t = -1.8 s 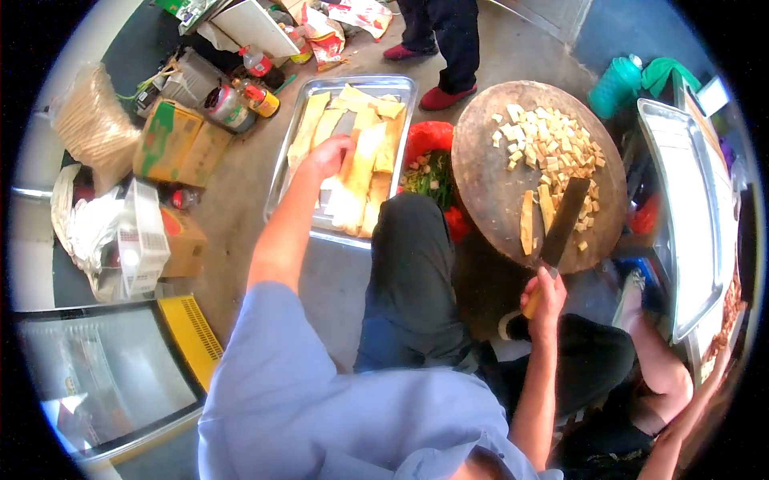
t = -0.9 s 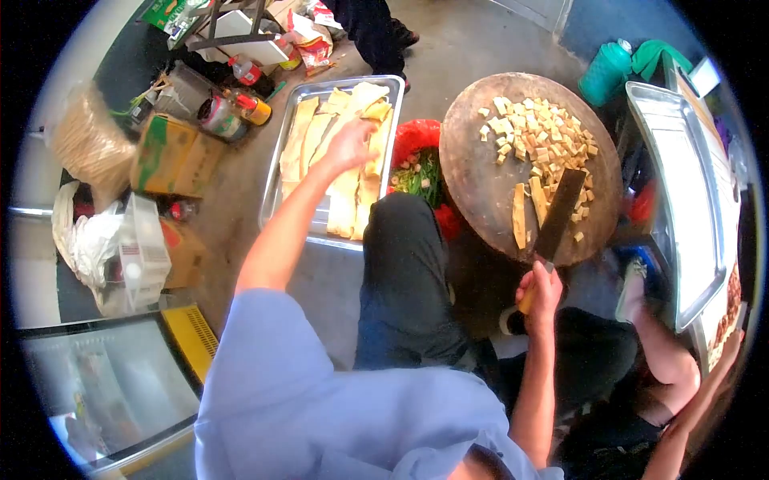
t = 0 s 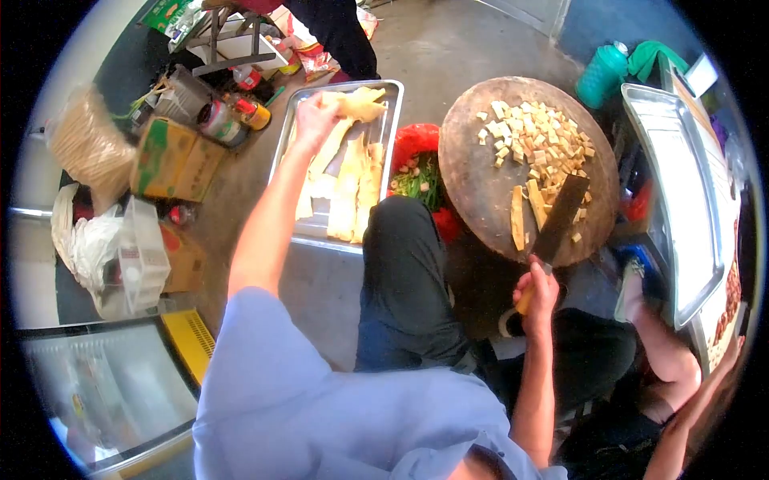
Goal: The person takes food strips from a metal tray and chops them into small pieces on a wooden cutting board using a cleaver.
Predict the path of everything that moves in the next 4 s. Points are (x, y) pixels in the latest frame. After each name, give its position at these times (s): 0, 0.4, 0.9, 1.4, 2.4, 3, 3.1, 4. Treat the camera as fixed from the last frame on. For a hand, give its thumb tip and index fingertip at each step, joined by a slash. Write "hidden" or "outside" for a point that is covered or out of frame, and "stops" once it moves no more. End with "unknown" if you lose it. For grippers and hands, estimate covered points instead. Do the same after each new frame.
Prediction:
cleaver with yellow handle: (556, 226) (556, 227) (559, 230) (585, 253) (560, 265) (564, 282) stops
narrow tofu strip: (518, 217) (518, 217) (518, 217) (518, 217) (507, 220) (497, 202) (496, 196) (486, 165)
narrow tofu strip: (536, 203) (536, 203) (536, 203) (536, 203) (520, 202) (518, 186) (512, 171) (497, 156)
left hand: (338, 103)/(341, 98) (325, 87)/(325, 89) (370, 128)/(370, 121) (526, 206)/(534, 195) (496, 213)/(500, 207) (509, 190)/(510, 187) (504, 174)/(505, 168) (539, 220)/(556, 219)
right hand: (535, 263)/(529, 258) (537, 263)/(530, 258) (541, 264)/(537, 260) (558, 288)/(557, 281) (534, 306)/(534, 301) (536, 318)/(536, 313) stops

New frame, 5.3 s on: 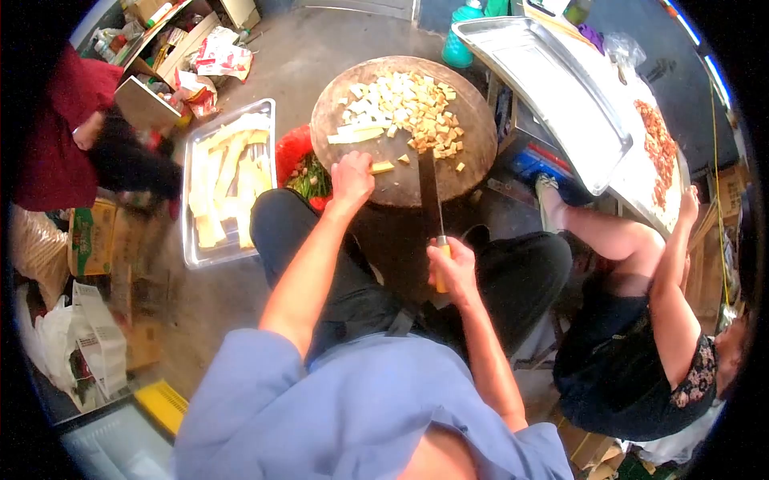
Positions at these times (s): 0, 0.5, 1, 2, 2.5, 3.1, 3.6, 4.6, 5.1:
cleaver with yellow handle: (431, 202) (441, 175) (427, 172) (407, 172) (411, 166) (409, 175) (412, 153) (405, 157) (412, 166)
narrow tofu strip: (374, 169) (390, 170) (389, 171) (383, 172) (397, 179) (386, 175) (389, 174) (394, 173) (384, 169)
left hand: (366, 171)/(369, 166) (385, 176)/(388, 170) (382, 178)/(380, 178) (381, 180)/(379, 179) (393, 182)/(396, 182) (381, 177)/(377, 176) unknown
right hand: (429, 248)/(430, 246) (451, 207)/(456, 215) (437, 215)/(440, 204) (418, 206)/(421, 197) (426, 193)/(426, 186) (421, 212)/(425, 200) (420, 204)/(427, 186) (414, 189)/(418, 181) (421, 205)/(425, 194)

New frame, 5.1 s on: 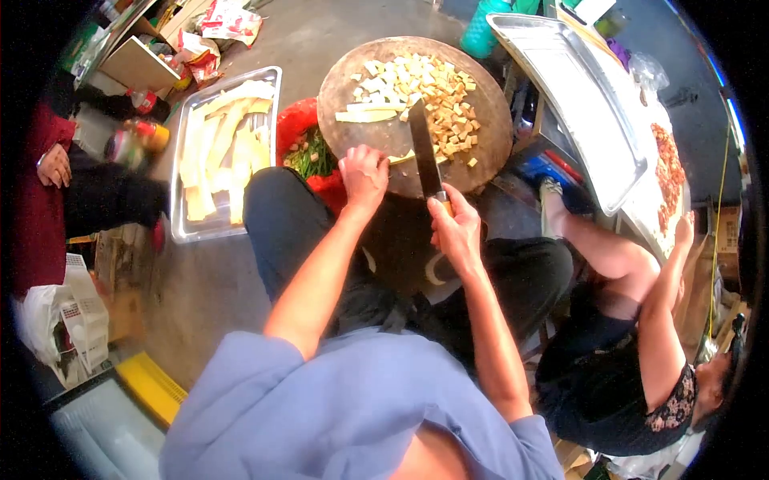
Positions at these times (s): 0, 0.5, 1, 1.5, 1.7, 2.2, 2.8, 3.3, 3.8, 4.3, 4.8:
cleaver with yellow handle: (427, 157) (427, 143) (413, 162) (427, 153) (416, 156) (428, 132) (410, 157) (435, 131) (483, 147) (458, 154) (451, 155)
left hand: (386, 162)/(382, 158) (388, 161)/(385, 163) (389, 161)/(384, 160) (392, 156)/(393, 155) (386, 155)/(385, 152) (374, 149)/(374, 147) (400, 157)/(398, 154) (392, 145)/(397, 138) (414, 261)/(416, 258) (406, 239)/(409, 236) (403, 241)/(405, 239)
right hand: (432, 201)/(436, 189) (433, 195)/(440, 176) (423, 202)/(427, 191) (434, 196)/(437, 185) (421, 199)/(426, 188) (427, 185)/(436, 169) (414, 196)/(420, 190) (436, 175)/(440, 165) (475, 195)/(480, 183) (460, 213)/(473, 189) (454, 213)/(466, 189)

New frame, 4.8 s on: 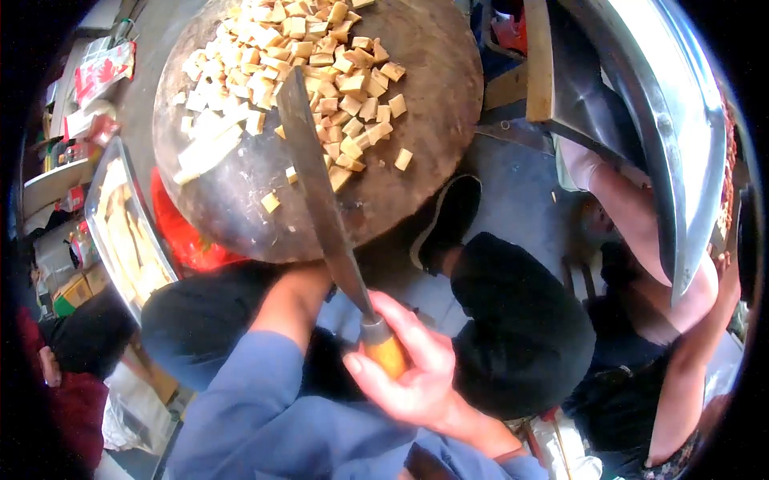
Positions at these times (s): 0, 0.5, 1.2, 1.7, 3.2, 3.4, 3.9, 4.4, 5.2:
cleaver with yellow handle: (327, 210) (392, 240) (373, 262) (345, 269) (260, 272) (267, 270) (260, 255) (287, 246) (214, 271)
narrow tofu strip: (208, 160) (208, 160) (208, 160) (208, 160) (268, 236) (264, 239) (268, 236) stops
small tofu piece: hidden (385, 272) (290, 322) hidden hidden hidden hidden hidden hidden
left hand: (380, 214)/(383, 208) (375, 273)/(381, 263) (278, 326)/(277, 314) (178, 166)/(176, 158) (252, 243)/(244, 239) (253, 243)/(248, 239) (252, 239)/(248, 238) (256, 231)/(253, 231) (251, 238)/(247, 237)
right hand: (347, 362)/(369, 295) (386, 356)/(414, 281) (374, 339)/(397, 277) (363, 346)/(380, 288) (315, 346)/(324, 299) (310, 334)/(323, 292) (303, 319)/(314, 272) (326, 316)/(335, 273) (294, 366)/(302, 310)

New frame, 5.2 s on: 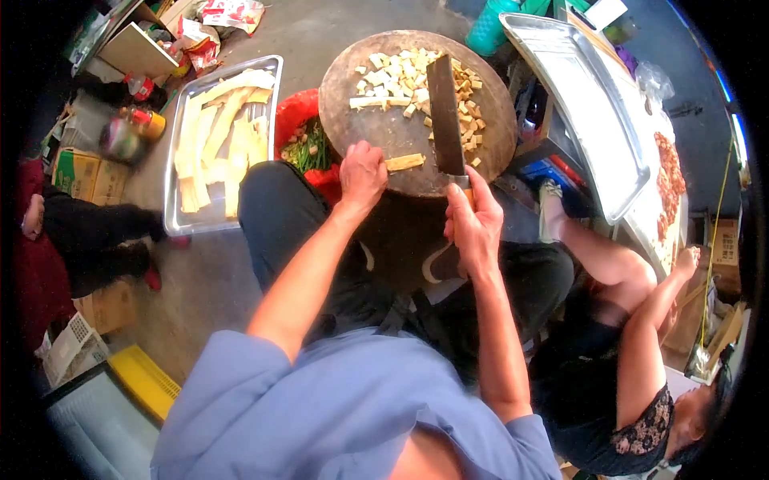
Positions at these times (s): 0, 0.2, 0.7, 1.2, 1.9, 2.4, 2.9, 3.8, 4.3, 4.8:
cleaver with yellow handle: (447, 126) (419, 156) (420, 142) (428, 146) (417, 154) (435, 173) (415, 160) (417, 165) (415, 151) (438, 148)
right hand: (447, 190)/(454, 172) (427, 196)/(429, 187) (432, 175)/(433, 170) (437, 192)/(440, 182) (425, 195)/(429, 187) (443, 214)/(442, 207) (421, 205)/(426, 195) (429, 205)/(430, 201) (429, 184)/(431, 189) (442, 187)/(442, 186)

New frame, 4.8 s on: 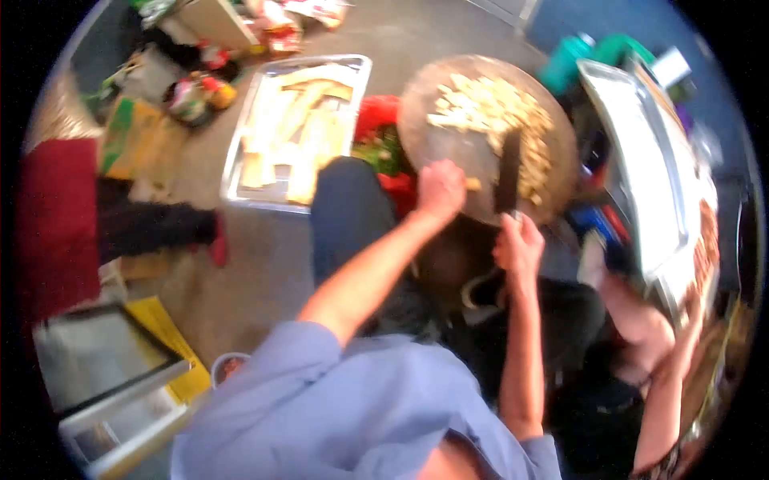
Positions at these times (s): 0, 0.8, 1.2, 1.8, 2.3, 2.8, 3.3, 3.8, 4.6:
cleaver with yellow handle: (508, 180) (491, 179) (477, 180) (498, 174) (508, 202) (504, 213) (499, 205) (490, 194) (524, 145)
narrow tofu strip: (457, 122) (457, 122) (457, 122) (457, 122) (459, 123) (460, 124) (458, 111) (454, 92) (470, 163)
left hand: (462, 179)/(458, 182) (458, 182)/(456, 182) (458, 184)/(455, 179) (467, 190)/(466, 187) (454, 129)/(457, 121) (443, 123)/(445, 118) (459, 110)/(456, 101) (452, 98)/(452, 92) (463, 162)/(461, 159)
right hand: (506, 217)/(504, 216) (488, 227)/(492, 220) (482, 218)/(482, 216) (493, 215)/(493, 211) (496, 248)/(497, 241) (491, 258)/(494, 246) (488, 263)/(495, 251) (509, 238)/(516, 221) (527, 188)/(525, 184)

